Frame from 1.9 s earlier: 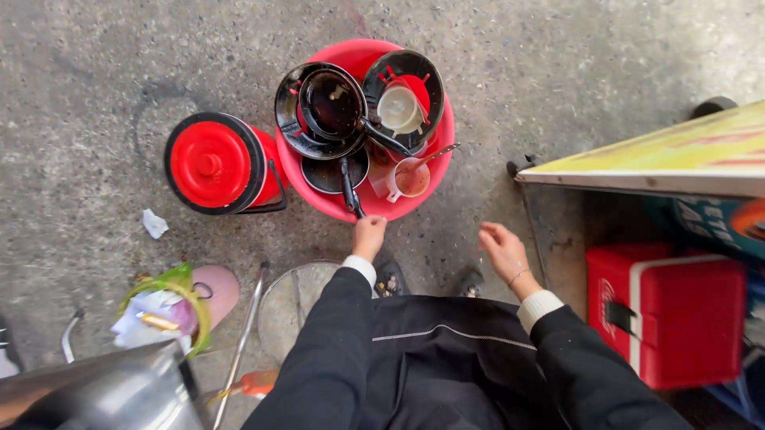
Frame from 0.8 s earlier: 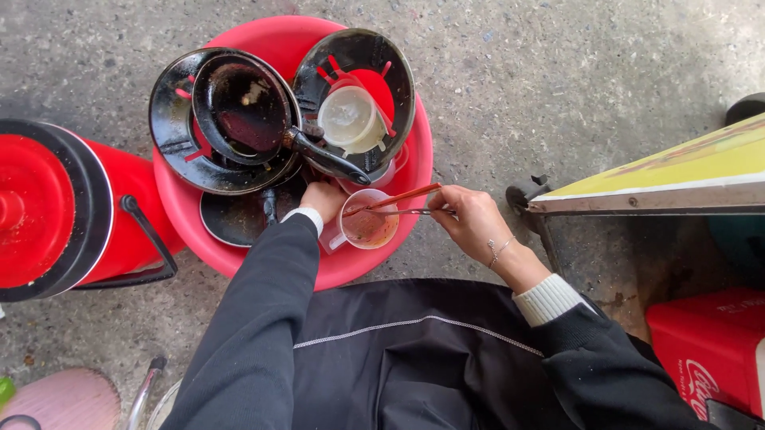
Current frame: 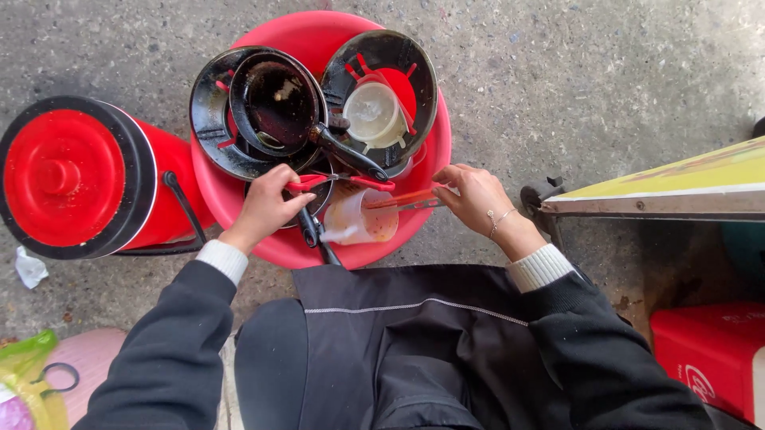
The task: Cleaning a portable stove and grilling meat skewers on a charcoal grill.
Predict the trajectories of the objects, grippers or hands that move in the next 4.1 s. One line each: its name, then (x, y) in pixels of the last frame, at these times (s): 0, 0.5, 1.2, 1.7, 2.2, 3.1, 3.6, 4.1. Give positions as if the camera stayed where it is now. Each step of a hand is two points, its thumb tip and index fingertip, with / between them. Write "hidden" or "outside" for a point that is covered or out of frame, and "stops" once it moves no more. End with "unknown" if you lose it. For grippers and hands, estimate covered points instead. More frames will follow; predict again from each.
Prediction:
plastic measuring cup with sauce: (362, 217) (382, 208) stops
chopsticks and metal spoon: (406, 201) (430, 150) (430, 150) hidden hidden hidden hidden hidden
left hand: (314, 199)/(298, 189) (322, 280)/(292, 278) unknown
right hand: (437, 190)/(436, 183) (434, 231)/(431, 193) unknown

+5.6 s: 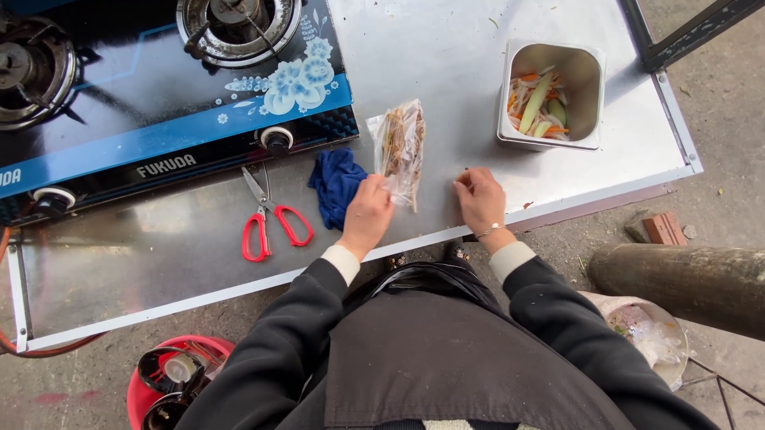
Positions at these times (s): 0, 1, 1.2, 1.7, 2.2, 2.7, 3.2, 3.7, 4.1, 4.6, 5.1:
clear plastic bag of skewers: (399, 153) (405, 142) (404, 141) (403, 146) (408, 148) (419, 147) (419, 140) (410, 139) stops
left hand: (392, 198)/(387, 202) (381, 181)/(377, 188) (384, 182)/(388, 185) (384, 228)/(387, 233) (397, 206)/(387, 166) (404, 169)/(397, 175) (400, 160)/(406, 152) (391, 168)/(396, 144) (390, 177)/(397, 152) (391, 171)/(407, 158) (379, 181)/(390, 168)
right hand: (452, 186)/(455, 185) (436, 185)/(440, 176) (417, 191)/(424, 169) (408, 198)/(414, 180) (437, 182)/(450, 139) (425, 192)/(433, 180) (421, 154)/(419, 153) (405, 143)/(408, 145) (395, 145)/(399, 152) (410, 159)/(410, 159) (416, 151)/(421, 154)

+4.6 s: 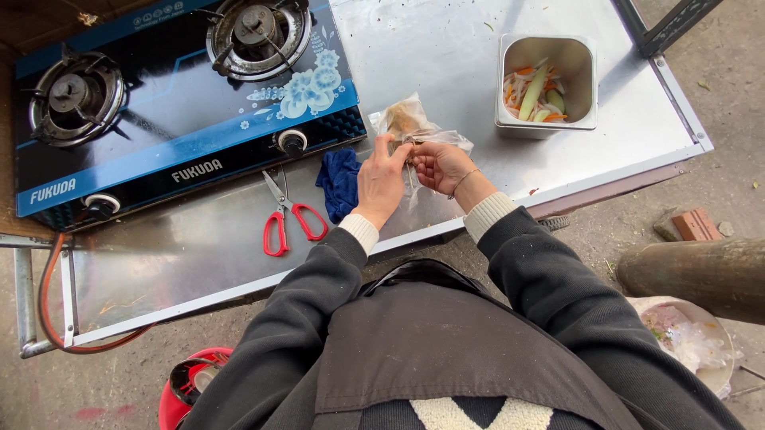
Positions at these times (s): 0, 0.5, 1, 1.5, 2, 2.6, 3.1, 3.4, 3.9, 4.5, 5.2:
pair of meat skewers: hidden hidden (400, 150) (413, 140) (429, 155) (455, 189) (498, 222) (518, 228) (532, 193) (518, 200) (540, 216)
left hand: (394, 163)/(409, 149) (384, 173)/(394, 160) (382, 169)/(380, 126) (395, 155)/(395, 106) (383, 164)/(396, 119) (392, 170)/(414, 125) (402, 174)/(419, 129) (392, 168)/(404, 124) (411, 144)/(425, 100) (416, 156)/(423, 154) (429, 202)/(430, 212)
right hand: (412, 151)/(413, 152) (419, 145)/(424, 148) (392, 169)/(404, 173) (429, 148)/(424, 156) (471, 186)/(462, 194) (500, 221)/(489, 230) (533, 271)/(521, 277) (545, 285)/(530, 287) (538, 254)/(525, 253) (520, 256)/(502, 256) (540, 273)/(523, 269)

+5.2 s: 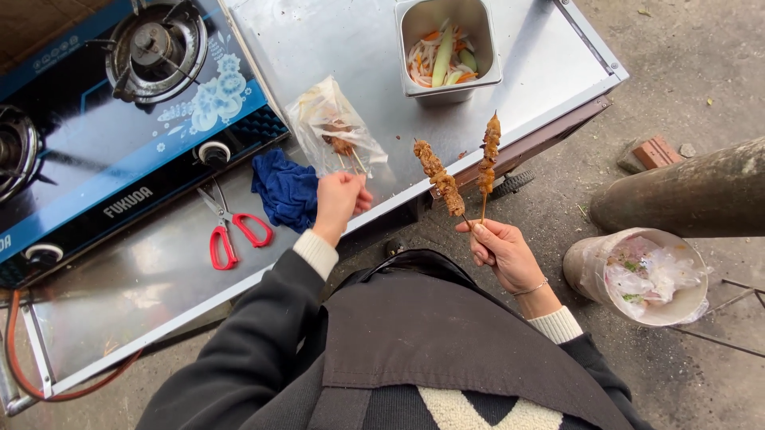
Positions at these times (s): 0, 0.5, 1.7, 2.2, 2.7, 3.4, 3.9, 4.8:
pair of meat skewers: (465, 171) (432, 197) (416, 188) (601, 242) (652, 231) outside outside outside
single meat skewer: (342, 145) (344, 205) hidden (331, 144) (338, 142) (630, 285) outside outside
left hand: (363, 180)/(366, 189) (366, 269)/(372, 275) (397, 258)/(400, 265) (341, 171)/(343, 177) (342, 181)/(339, 190) (616, 333)/(616, 336) outside outside
right hand: (475, 227)/(460, 227) (447, 252)/(434, 251) (402, 246)/(386, 238) (557, 295)/(541, 296) (609, 283)/(592, 283) outside/(764, 398) outside outside

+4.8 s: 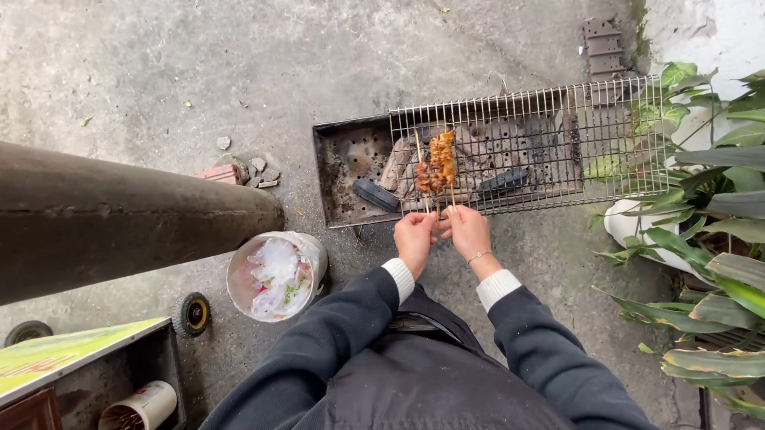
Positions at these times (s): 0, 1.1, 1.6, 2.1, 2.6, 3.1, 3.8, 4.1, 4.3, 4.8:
bare bamboo stick: hidden hidden hidden hidden hidden hidden hidden hidden (159, 397) (323, 252)
left hand: (433, 213)/(433, 219) (423, 235)/(422, 239) (422, 253)/(421, 254) (419, 248)/(418, 248) (360, 283)/(364, 285) (195, 416)/(198, 425) (134, 426)/(139, 421) (138, 414)/(143, 408) (176, 421)/(184, 414) (304, 282)/(305, 286)
right hand: (449, 206)/(440, 214) (449, 220)/(448, 222) (464, 222)/(457, 221) (462, 216)/(456, 221) (449, 282)/(450, 292) (335, 310)/(339, 333) (253, 386)/(253, 377) (261, 406)/(260, 405) (232, 412)/(230, 413) (326, 293)/(323, 290)

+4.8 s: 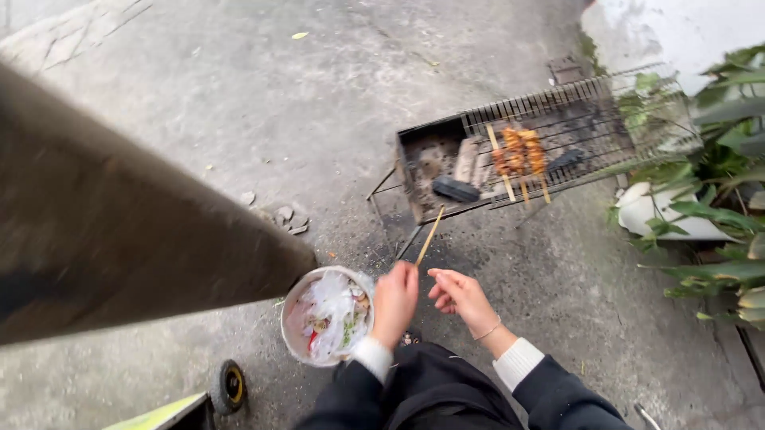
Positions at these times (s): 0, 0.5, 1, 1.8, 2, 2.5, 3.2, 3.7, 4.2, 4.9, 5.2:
bare bamboo stick: (428, 239) (471, 173) (472, 183) (445, 185) (460, 180) (448, 172) (593, 96) (560, 104) (575, 91) (561, 99) (587, 76)
left hand: (415, 272)/(413, 278) (466, 179)/(460, 187) (465, 186)/(462, 189) (437, 191)/(435, 196) (451, 191)/(449, 194) (443, 195)/(440, 202) (459, 211)/(460, 213) (452, 216)/(454, 217) (451, 211)/(453, 212) (451, 219)/(452, 219) (450, 223)/(453, 223)
right hand: (436, 281)/(427, 282) (538, 326)/(526, 327) (566, 290)/(553, 290) (568, 299)/(556, 298) (560, 301)/(550, 299) (549, 262)/(541, 253) (601, 91)/(586, 102) (562, 95)/(554, 103) (589, 84)/(586, 85) (570, 91)/(566, 93) (598, 71)/(592, 72)

